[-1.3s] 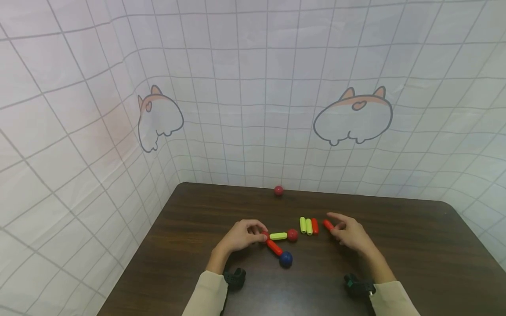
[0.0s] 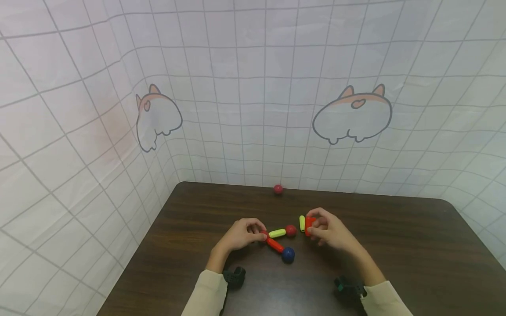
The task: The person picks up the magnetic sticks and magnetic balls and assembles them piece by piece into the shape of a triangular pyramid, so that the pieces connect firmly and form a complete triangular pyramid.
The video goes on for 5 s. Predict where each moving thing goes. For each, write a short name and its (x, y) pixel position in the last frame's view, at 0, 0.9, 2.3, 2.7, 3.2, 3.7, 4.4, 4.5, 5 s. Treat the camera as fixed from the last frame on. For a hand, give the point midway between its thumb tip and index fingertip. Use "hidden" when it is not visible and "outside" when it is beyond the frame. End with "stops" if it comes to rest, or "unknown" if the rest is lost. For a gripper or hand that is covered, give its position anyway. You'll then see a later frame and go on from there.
red magnetic stick: (308, 226) (291, 237) (289, 239) stops
red magnetic stick: (314, 221) (314, 221) (314, 221) (314, 221) (314, 223) (314, 225) (322, 227) stops
right hand: (304, 221) (288, 232) (288, 235) (288, 236) (306, 221) (309, 221) (317, 226) (318, 227) (319, 222)

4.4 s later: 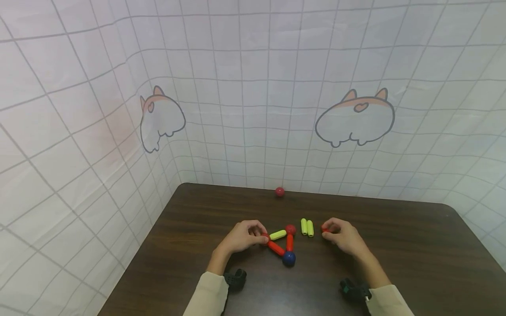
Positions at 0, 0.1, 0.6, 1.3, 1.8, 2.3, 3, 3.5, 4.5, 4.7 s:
red magnetic stick: (290, 243) (290, 243) (290, 243) (289, 240) (285, 232) (284, 231) (284, 231) (286, 234) (284, 244) (284, 244)
red magnetic stick: (324, 230) (326, 231) (326, 230) (313, 228) (304, 230) (298, 232) (295, 235) (294, 237) (279, 250) (278, 249)
right hand: (319, 229) (320, 229) (321, 225) (309, 225) (301, 225) (293, 228) (291, 233) (289, 237) (307, 229) (310, 229)

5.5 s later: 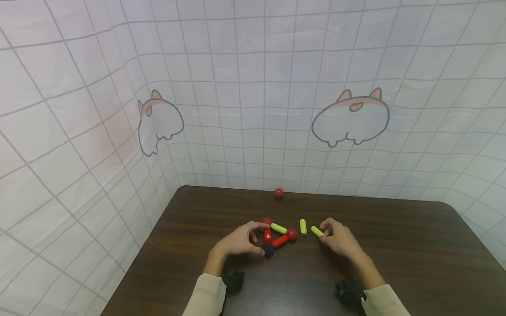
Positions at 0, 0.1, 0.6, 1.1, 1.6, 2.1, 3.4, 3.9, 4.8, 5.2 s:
red magnetic stick: (281, 241) (281, 241) (279, 240) (277, 241) (276, 241) (275, 242) (276, 242) (275, 243) (271, 243) (268, 246)
red magnetic stick: (268, 240) (268, 240) (265, 236) (262, 234) (261, 234) (260, 234) (260, 233) (259, 232) (257, 227) (258, 227)
yellow magnetic stick: (318, 232) (318, 232) (319, 231) (315, 226) (310, 223) (302, 226) (290, 235) (290, 236) (284, 243) (278, 249)
right hand: (316, 231) (314, 230) (314, 225) (311, 221) (306, 219) (299, 221) (288, 230) (287, 234) (287, 236) (302, 224)

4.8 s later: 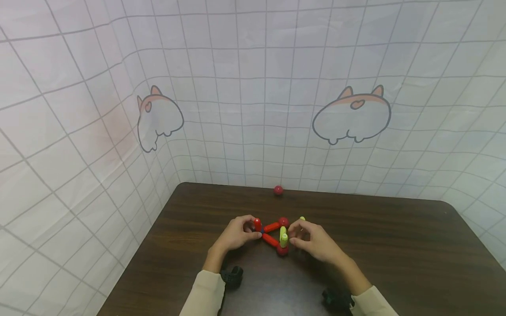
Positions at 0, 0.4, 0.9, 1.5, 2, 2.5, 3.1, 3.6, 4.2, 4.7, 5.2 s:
red magnetic stick: (257, 225) (257, 225) (258, 224) (261, 221) (264, 220) (265, 219) stops
yellow magnetic stick: (284, 241) (278, 247) (275, 249) (273, 247) stops
yellow magnetic stick: (302, 219) (302, 225) (306, 224) (313, 228) (313, 227) (314, 230) (315, 227) (304, 224) (299, 222) (296, 226) (295, 228)
left hand: (260, 228) (260, 228) (260, 228) (263, 224) (264, 221) (265, 219) (265, 220) stops
right hand: (287, 234) (301, 222) (302, 230) (311, 224) (310, 224) (305, 227) (309, 223) (299, 219) (294, 218) (291, 222) (290, 226)

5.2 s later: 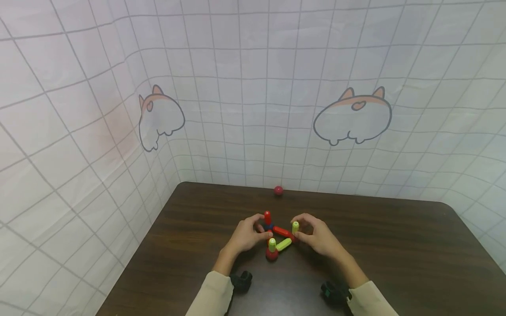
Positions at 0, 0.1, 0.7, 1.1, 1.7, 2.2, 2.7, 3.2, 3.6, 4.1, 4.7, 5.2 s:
red magnetic stick: (268, 241) (268, 240) (271, 235) (273, 232) (274, 228) (278, 226) (279, 227) (279, 227) (280, 227) (288, 239) (283, 241) (282, 241)
red magnetic stick: (268, 217) (269, 217) (272, 215) (276, 212) (281, 210) (283, 210) (282, 210) (283, 210) (289, 213) (293, 219) (296, 226) (291, 228)
yellow magnetic stick: (272, 245) (270, 244) (264, 241) (266, 236) (266, 230) (272, 228) (273, 228) (274, 227) (273, 227) (271, 226) (275, 219) (276, 219)
yellow magnetic stick: (296, 228) (295, 229) (294, 234) (296, 231) (294, 231) (291, 230) (289, 230) (290, 230) (286, 234) (280, 237) (273, 232) (272, 232)
left hand: (269, 223) (269, 222) (265, 224) (263, 235) (265, 231) (270, 229) (271, 229) (272, 229) (269, 228) (267, 225) (269, 229) (270, 233)
right hand: (290, 226) (290, 227) (289, 234) (290, 232) (290, 231) (288, 231) (288, 232) (289, 233) (288, 238) (297, 224) (293, 223) (290, 227)

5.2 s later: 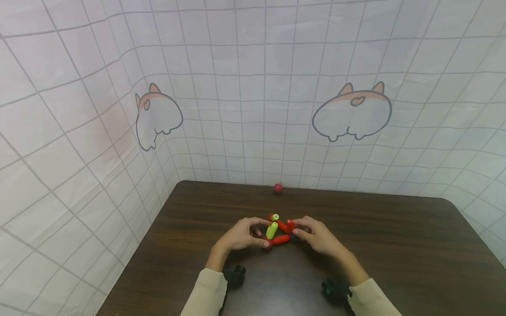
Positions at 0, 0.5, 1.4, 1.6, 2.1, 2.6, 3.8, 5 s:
red magnetic ball: (278, 189) (278, 189) (278, 189) (278, 189) (278, 189) (278, 189) (277, 188) (296, 203)
right hand: (290, 225) (288, 227) (289, 229) (289, 229) (294, 224) (292, 205) (277, 189) (291, 203)

